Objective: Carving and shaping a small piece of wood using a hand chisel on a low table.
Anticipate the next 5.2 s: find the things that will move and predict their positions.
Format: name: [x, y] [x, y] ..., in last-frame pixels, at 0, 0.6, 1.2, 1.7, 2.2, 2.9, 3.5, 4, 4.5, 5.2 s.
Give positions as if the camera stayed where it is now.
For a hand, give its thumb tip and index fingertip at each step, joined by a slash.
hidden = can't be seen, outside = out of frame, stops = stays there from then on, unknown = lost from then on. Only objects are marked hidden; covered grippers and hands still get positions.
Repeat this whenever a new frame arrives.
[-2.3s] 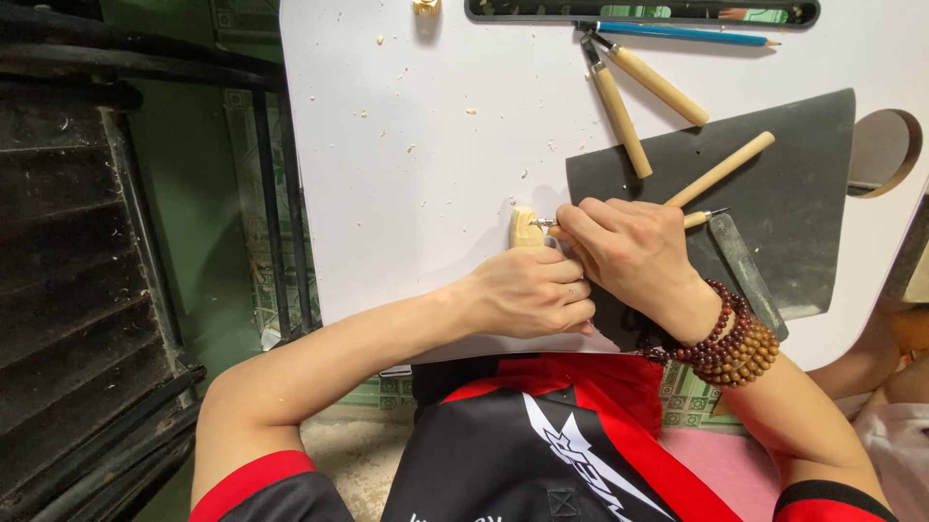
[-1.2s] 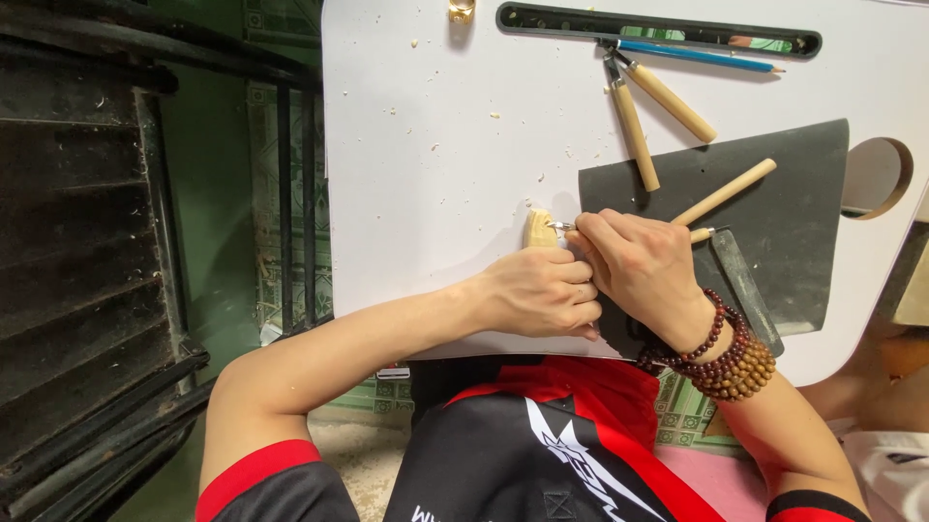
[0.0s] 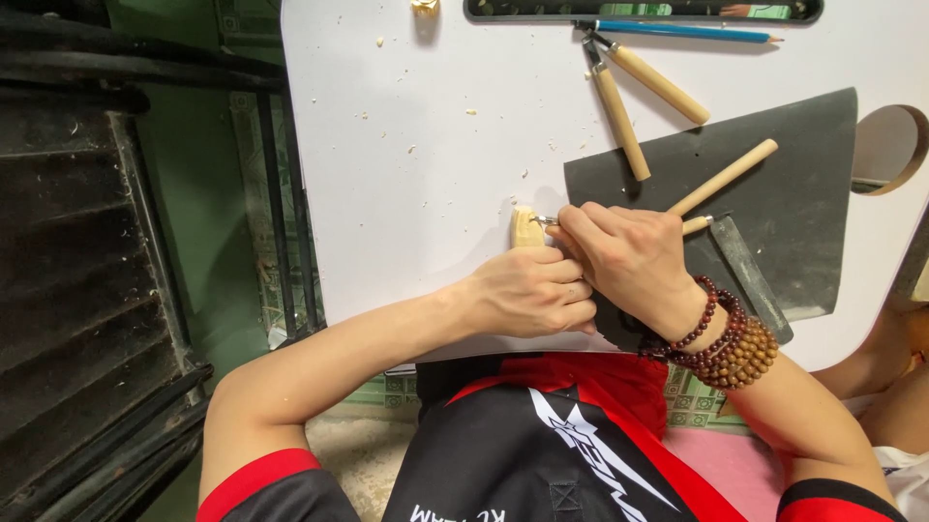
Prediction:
left hand: [598, 318]/[571, 304] [597, 320]/[571, 305] [596, 317]/[573, 305] [597, 322]/[571, 306] [594, 324]/[571, 305] [597, 356]/[564, 311] [591, 355]/[569, 308] [590, 351]/[566, 311] stops

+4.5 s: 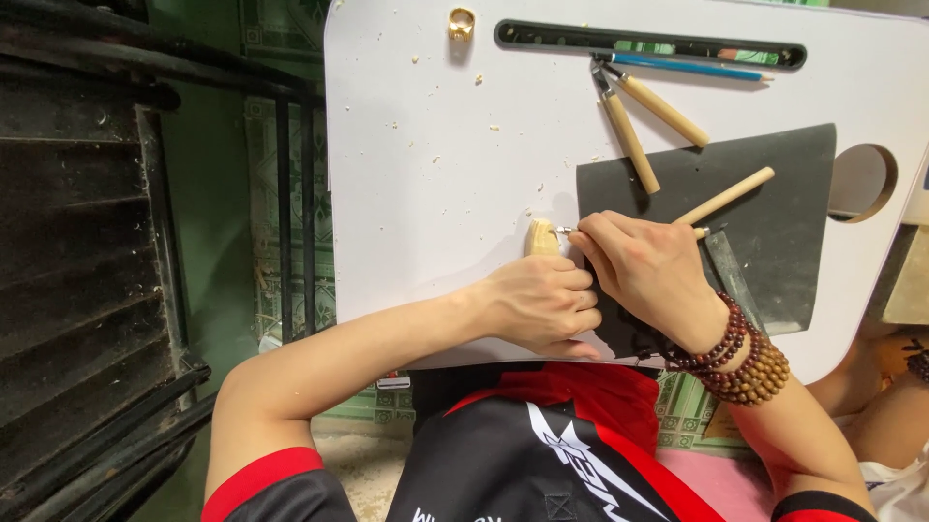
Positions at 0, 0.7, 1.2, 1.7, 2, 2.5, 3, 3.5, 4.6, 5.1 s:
black craft knife with silver tip: [572, 229] [568, 233] [567, 232] [573, 214] [571, 240] [571, 236] [560, 222] [575, 238] [564, 221] [642, 228]
left hand: [601, 353]/[571, 316] [597, 350]/[576, 314] [598, 350]/[575, 317] [604, 353]/[573, 320] [602, 354]/[572, 321] [600, 351]/[573, 321] [602, 352]/[575, 322] [600, 353]/[575, 320] [606, 359]/[581, 326] [604, 389]/[572, 343]
right hand: [582, 229]/[593, 243] [578, 232]/[598, 247] [574, 232]/[593, 243] [582, 210]/[601, 227] [583, 235]/[599, 247] [582, 236]/[601, 248] [577, 221]/[591, 238] [589, 239]/[605, 254] [575, 223]/[592, 238] [636, 250]/[633, 234]

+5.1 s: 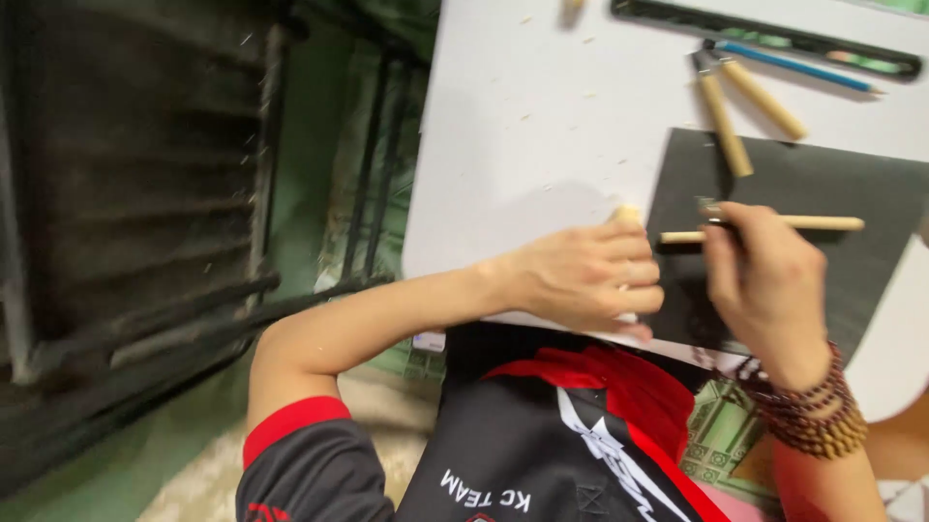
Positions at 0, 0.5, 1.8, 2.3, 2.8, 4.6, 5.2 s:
small pale wood block: [624, 222] [615, 256] stops
black craft knife with silver tip: [721, 225] [740, 270] [721, 310] stops
left hand: [658, 342]/[633, 297] [393, 244]/[394, 269] [463, 417]/[454, 415] [451, 432]/[454, 420] [456, 407]/[444, 334] [457, 397]/[434, 344] [551, 419]/[541, 412]
right hand: [716, 231]/[716, 214] [716, 264]/[726, 250] [723, 322]/[722, 300] [651, 417]/[635, 386] [650, 423]/[651, 381] [655, 406]/[648, 376] [719, 337]/[701, 320]

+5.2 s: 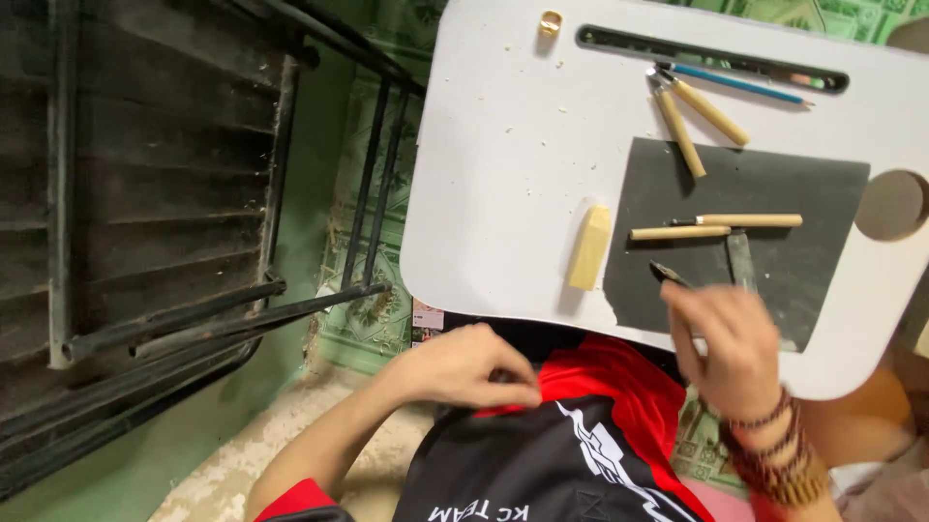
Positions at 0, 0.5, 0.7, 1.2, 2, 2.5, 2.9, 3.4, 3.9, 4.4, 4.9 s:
small pale wood block: [588, 248] [588, 248] [589, 239] [584, 224] [582, 224] [575, 221] [577, 225] [583, 232] [584, 236] [590, 240] [591, 242]
black craft knife with silver tip: [676, 280] [676, 280] [676, 280] [693, 283] [650, 245] [624, 224] [622, 219] [624, 219] [616, 216] [616, 210] [619, 197]
left hand: [535, 393]/[527, 391] [616, 276]/[580, 218] [615, 263]/[588, 198] [611, 246]/[584, 179] [607, 256]/[598, 215] [580, 240]/[586, 208] [591, 247]/[587, 216] [628, 285]/[618, 283] [634, 331]/[615, 294] [621, 341]/[612, 299] [628, 338]/[611, 298]
right hand: [679, 310]/[661, 295] [690, 243]/[686, 222] [736, 235]/[734, 216] [714, 266]/[711, 257] [642, 234]/[635, 223] [633, 225]/[628, 217] [632, 219]/[627, 209] [630, 216]/[636, 215] [617, 209]/[641, 225] [616, 201]/[637, 215] [621, 185]/[637, 201]

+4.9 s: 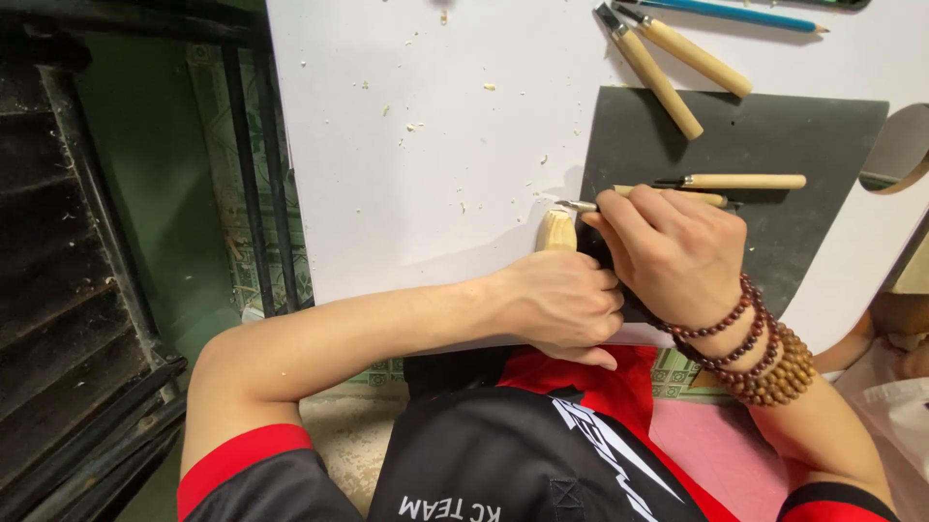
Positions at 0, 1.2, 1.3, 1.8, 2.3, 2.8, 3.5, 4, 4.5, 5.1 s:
black craft knife with silver tip: [589, 207] [595, 211] [600, 224] [598, 234] [599, 218] [601, 233] [601, 233] [600, 232] [604, 224] [598, 230]
right hand: [592, 199]/[615, 215] [608, 209]/[613, 210] [615, 222]/[621, 222] [614, 235]/[619, 229] [610, 220]/[618, 218] [617, 233]/[622, 232] [615, 232]/[621, 230] [612, 231]/[617, 231] [614, 224]/[620, 223] [611, 232]/[620, 231]

